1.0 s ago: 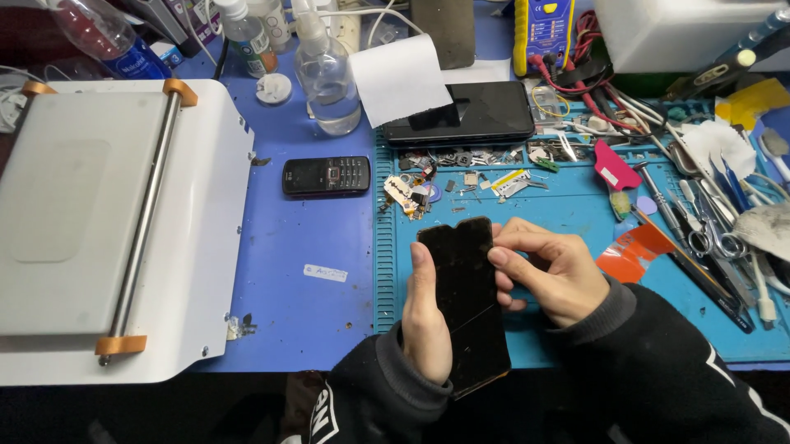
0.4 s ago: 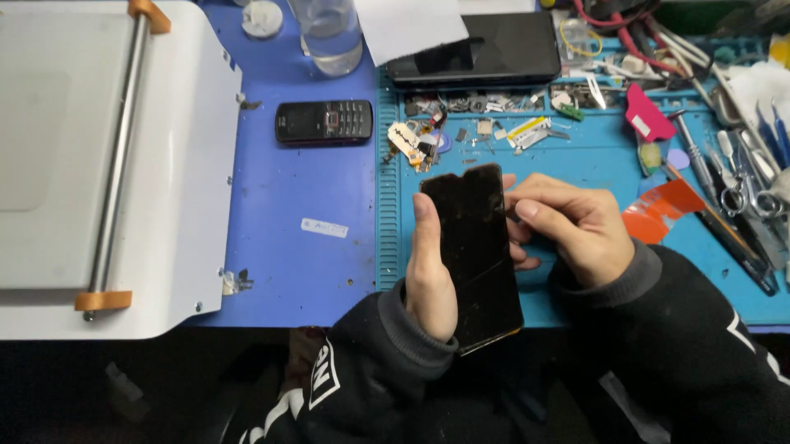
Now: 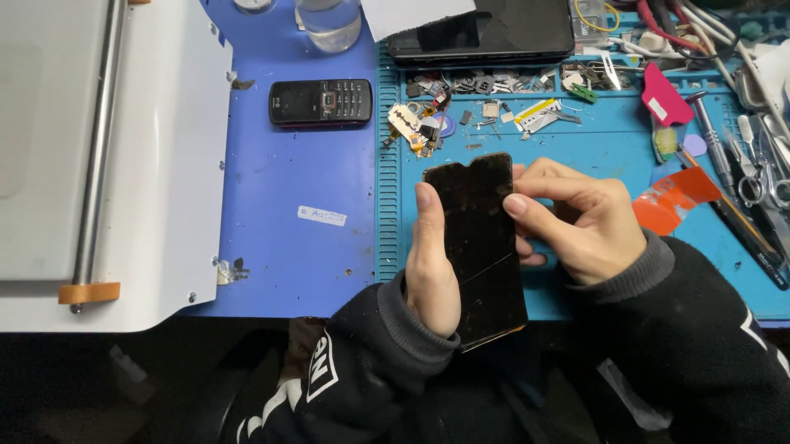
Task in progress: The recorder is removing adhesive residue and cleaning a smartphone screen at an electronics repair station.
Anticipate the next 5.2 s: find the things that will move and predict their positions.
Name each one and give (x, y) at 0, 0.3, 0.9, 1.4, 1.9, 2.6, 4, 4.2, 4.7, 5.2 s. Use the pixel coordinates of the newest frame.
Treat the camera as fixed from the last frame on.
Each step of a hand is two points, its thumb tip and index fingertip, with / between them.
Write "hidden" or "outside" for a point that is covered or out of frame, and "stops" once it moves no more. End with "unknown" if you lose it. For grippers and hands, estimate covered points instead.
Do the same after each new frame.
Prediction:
right hand: (511, 206)/(504, 205) (509, 205)/(503, 205) (511, 200)/(509, 196) (518, 199)/(511, 204) (514, 201)/(510, 206) (508, 197)/(502, 203) (520, 194)/(501, 202) (509, 208)/(505, 208) (521, 195)/(506, 201) (518, 200)/(514, 193)

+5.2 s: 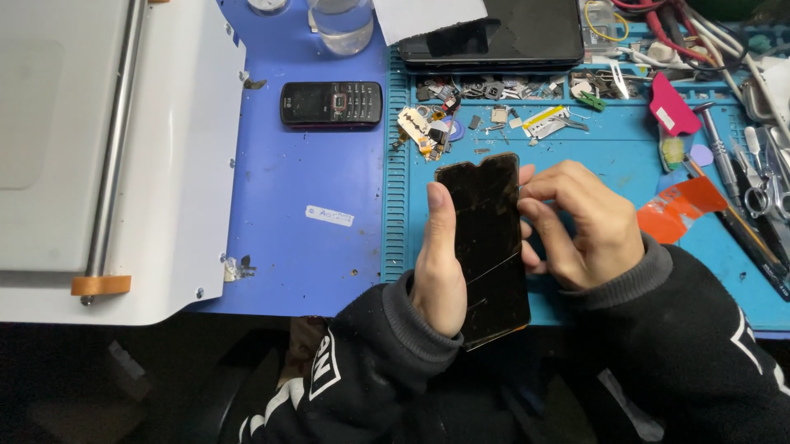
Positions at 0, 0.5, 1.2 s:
left hand: (423, 187)/(523, 174) (428, 181)/(527, 175) (406, 178)/(517, 162)
right hand: (531, 203)/(528, 196) (536, 203)/(531, 202) (537, 185)/(556, 186)

